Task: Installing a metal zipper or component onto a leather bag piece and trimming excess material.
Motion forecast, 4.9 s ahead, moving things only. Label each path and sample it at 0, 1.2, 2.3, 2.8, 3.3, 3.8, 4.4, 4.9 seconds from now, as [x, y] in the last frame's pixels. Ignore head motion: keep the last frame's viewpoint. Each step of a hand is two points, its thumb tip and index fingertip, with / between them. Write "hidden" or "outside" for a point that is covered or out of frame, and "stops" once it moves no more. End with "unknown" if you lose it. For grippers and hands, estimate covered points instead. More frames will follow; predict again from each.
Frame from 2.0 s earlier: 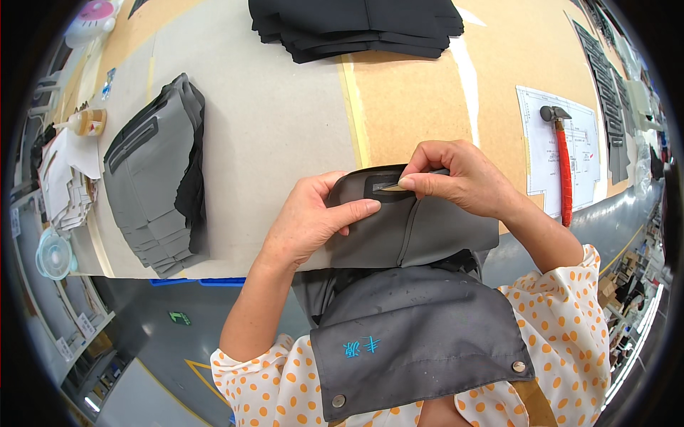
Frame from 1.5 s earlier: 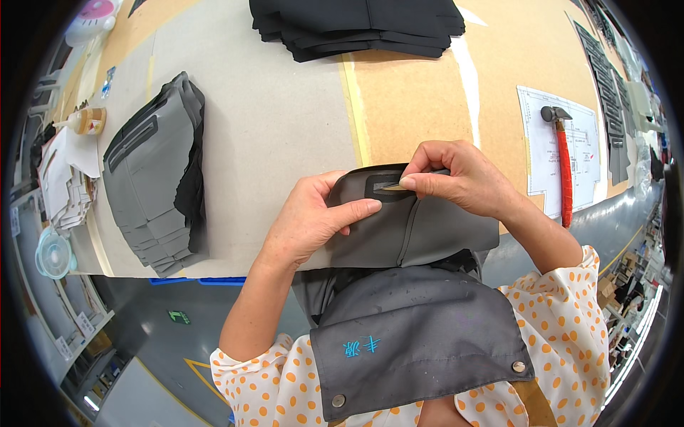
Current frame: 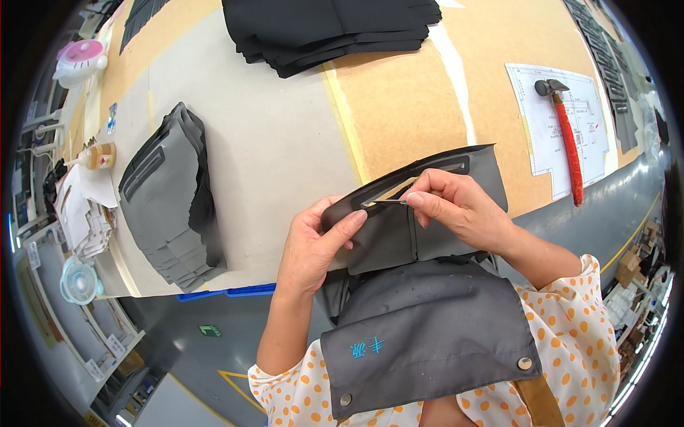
gray leather panel with zipper slot: [406, 219] [407, 221] [394, 206] [393, 203] [389, 213] [416, 273] [421, 324] [377, 198]
metal thread snips: [398, 201] [394, 204] [517, 116] stops
left hand: [362, 213]/[362, 203] [371, 214]/[367, 206] [330, 203]/[323, 196] [317, 211]/[319, 210] [315, 215]/[318, 207] [320, 306]/[319, 300] [293, 416]/[307, 359] [281, 203]/[237, 174]
right hand: [409, 197]/[411, 211] [406, 200]/[414, 212] [494, 135]/[507, 103] [452, 156]/[452, 150] [444, 175]/[436, 161] [511, 271]/[497, 254] [539, 346]/[510, 317] [440, 140]/[443, 111]

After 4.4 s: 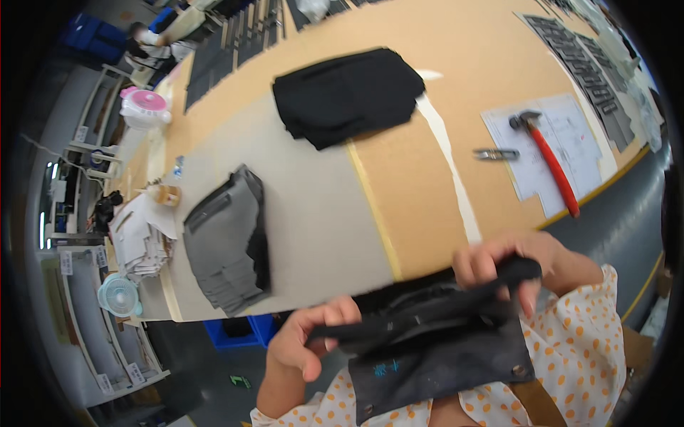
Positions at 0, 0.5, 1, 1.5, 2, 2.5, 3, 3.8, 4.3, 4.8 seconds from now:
gray leather panel with zipper slot: [422, 318] [398, 239] [409, 232] [407, 231] [407, 230] [397, 233] [389, 252] stops
left hand: [304, 379]/[327, 344] [324, 239]/[292, 214] [404, 245]/[405, 232] [408, 245]/[409, 232] unknown
right hand: [524, 321]/[494, 301] [443, 188]/[446, 166] [433, 203]/[443, 203] [444, 204]/[449, 203] [445, 203]/[453, 198] [426, 200]/[431, 195] [393, 245]/[392, 239] stops

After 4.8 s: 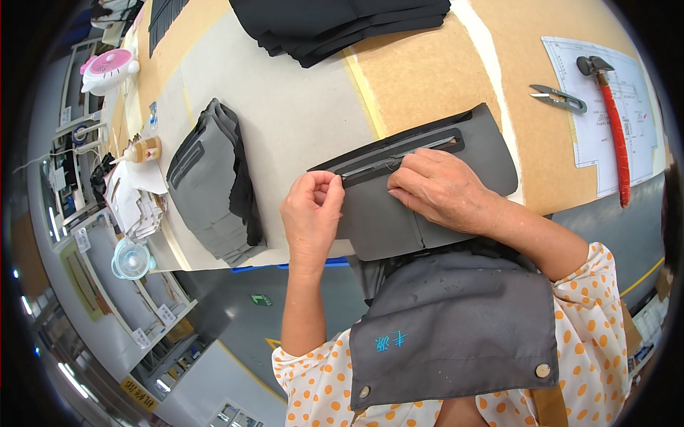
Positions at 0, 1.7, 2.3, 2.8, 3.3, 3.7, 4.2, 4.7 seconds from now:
gray leather panel with zipper slot: [398, 201] [415, 189] [418, 189] [421, 189] [415, 196] [415, 196] [413, 198] [411, 199]
left hand: [335, 177]/[332, 180] [381, 146]/[369, 138] [380, 140]/[376, 145] [384, 136]/[384, 139] [361, 188]/[355, 175] [369, 195]/[361, 174] [368, 200]/[362, 177] [368, 201]/[362, 174]
right hand: [398, 194]/[401, 188] [419, 165]/[415, 152] [412, 164]/[414, 152] [408, 170]/[413, 160] [410, 169]/[414, 158] [384, 171]/[385, 161] [392, 173]/[378, 166] [405, 181]/[377, 172]

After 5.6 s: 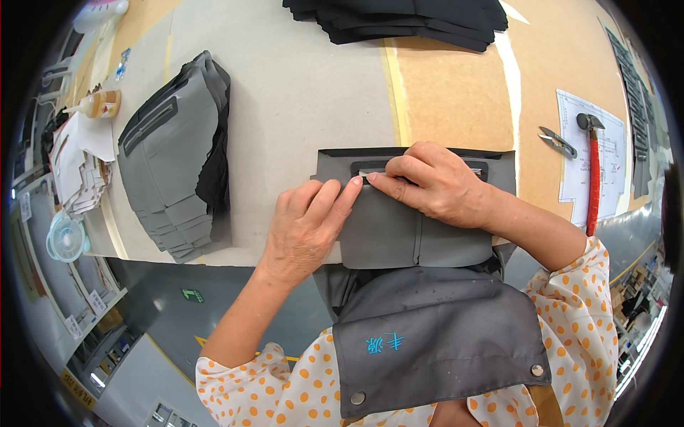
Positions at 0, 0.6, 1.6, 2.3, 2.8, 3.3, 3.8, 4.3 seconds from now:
gray leather panel with zipper slot: [411, 213] [395, 215] [393, 209] [393, 209] [398, 208] [396, 211] [398, 211] [401, 213]
left hand: [338, 210]/[357, 182] [322, 198]/[339, 170] [336, 205]/[366, 175] [349, 211]/[376, 177] [359, 212]/[384, 177] [363, 213]/[386, 180] [373, 223]/[389, 190] [376, 224]/[391, 194]
right hand: [402, 193]/[379, 176] [380, 189]/[357, 170] [399, 184]/[385, 173] [413, 187]/[393, 175] [415, 185]/[405, 174] [426, 192]/[405, 179] [420, 189]/[410, 178] [431, 199]/[414, 185]

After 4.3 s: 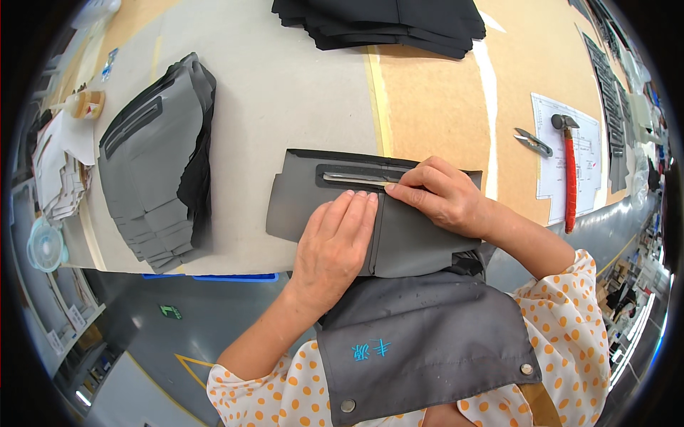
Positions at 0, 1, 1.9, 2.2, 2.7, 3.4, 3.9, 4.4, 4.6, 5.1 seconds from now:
left hand: [358, 227]/[372, 197] [348, 225]/[375, 192] [348, 227]/[368, 189] [346, 226]/[370, 188] [346, 227]/[380, 191] [337, 232]/[379, 194] [345, 229]/[383, 193] [343, 228]/[389, 191] [345, 226]/[389, 191] [357, 227]/[389, 190]
right hand: [412, 201]/[394, 187] [414, 209]/[390, 190] [406, 207]/[390, 189] [406, 198]/[393, 186] [411, 205]/[394, 188] [415, 205]/[401, 190] [415, 202]/[403, 190] [422, 206]/[406, 190] stops

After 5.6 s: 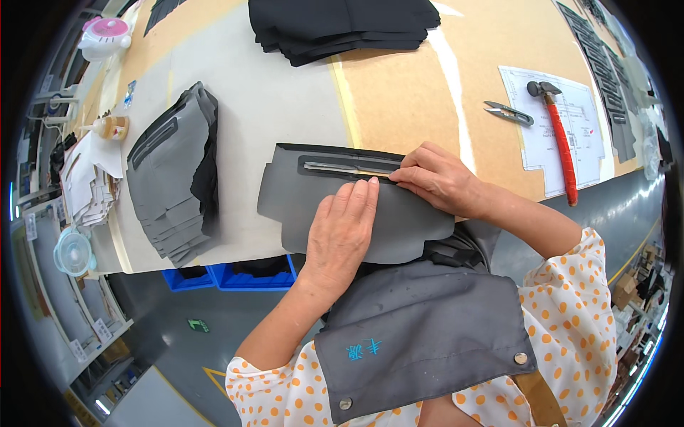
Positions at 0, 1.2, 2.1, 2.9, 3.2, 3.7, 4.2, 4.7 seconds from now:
gray leather panel with zipper slot: [374, 207] [340, 198] [347, 197] [349, 201] [342, 200] [356, 205] stops
left hand: [358, 216]/[379, 179] [380, 220]/[395, 184] [387, 225]/[398, 191] [384, 232]/[405, 199] [382, 232]/[396, 202] [327, 213]/[349, 179] [337, 212]/[351, 176] [329, 213]/[350, 178]
right hand: [408, 185]/[397, 177] [423, 194]/[415, 185] [437, 212]/[417, 191] [443, 210]/[422, 196] [427, 209]/[417, 195] [380, 199]/[366, 180] [388, 201]/[369, 178] [387, 193]/[373, 174]

